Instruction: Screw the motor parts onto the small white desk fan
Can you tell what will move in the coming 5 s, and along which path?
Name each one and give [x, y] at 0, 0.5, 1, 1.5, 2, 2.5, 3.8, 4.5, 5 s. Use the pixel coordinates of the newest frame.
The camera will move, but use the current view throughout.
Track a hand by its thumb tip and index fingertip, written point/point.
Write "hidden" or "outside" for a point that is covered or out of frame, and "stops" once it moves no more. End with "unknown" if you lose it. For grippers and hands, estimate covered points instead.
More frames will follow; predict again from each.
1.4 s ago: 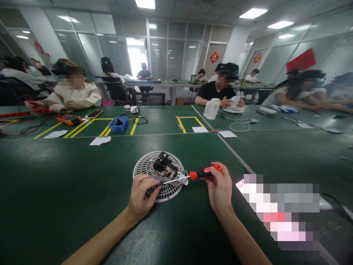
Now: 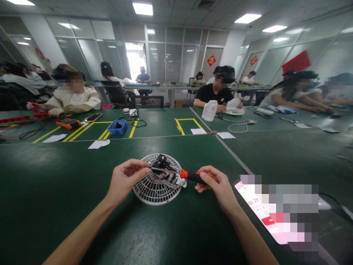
red and black screwdriver: [184, 174] [178, 179] [185, 178] [185, 181] [189, 181] [204, 178] [203, 184] stops
left hand: [150, 171]/[146, 167] [146, 167]/[145, 162] [153, 165]/[152, 164] [155, 163]/[153, 165] [157, 163]/[155, 166] [157, 168]/[155, 160] [166, 172]/[158, 157] stops
right hand: [200, 172]/[198, 173] [191, 187]/[192, 181] [197, 178]/[193, 182] [186, 186]/[184, 182] [192, 185]/[187, 181] [206, 180]/[203, 181] [205, 187]/[207, 188] [204, 183]/[205, 192] [202, 185]/[203, 194]

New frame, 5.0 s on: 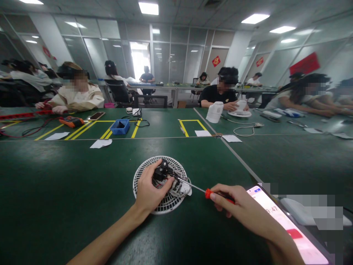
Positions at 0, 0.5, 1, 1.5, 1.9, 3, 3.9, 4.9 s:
right hand: [209, 193]/[209, 202] [209, 192]/[210, 198] [210, 200]/[212, 197] [211, 202]/[213, 196] [210, 198]/[210, 196] [207, 199]/[210, 195] [208, 197]/[211, 199] [210, 190]/[208, 199]

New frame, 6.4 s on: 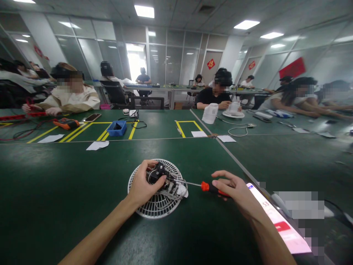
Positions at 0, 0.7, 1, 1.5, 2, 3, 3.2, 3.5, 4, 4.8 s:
right hand: [211, 181]/[212, 177] [209, 181]/[206, 182] [211, 187]/[212, 179] [211, 181]/[210, 178] [214, 173]/[207, 182] [213, 176]/[207, 179] [213, 183]/[211, 177] [216, 179]/[210, 175] [214, 185]/[211, 175] [214, 187]/[213, 175]

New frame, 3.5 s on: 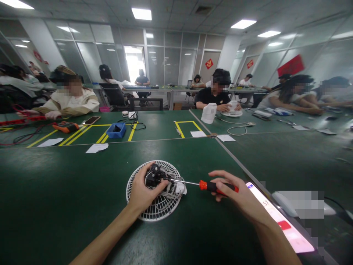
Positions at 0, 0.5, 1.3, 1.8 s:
right hand: [215, 179]/[209, 176] [213, 185]/[210, 176] [214, 188]/[212, 175] [216, 177]/[210, 176]

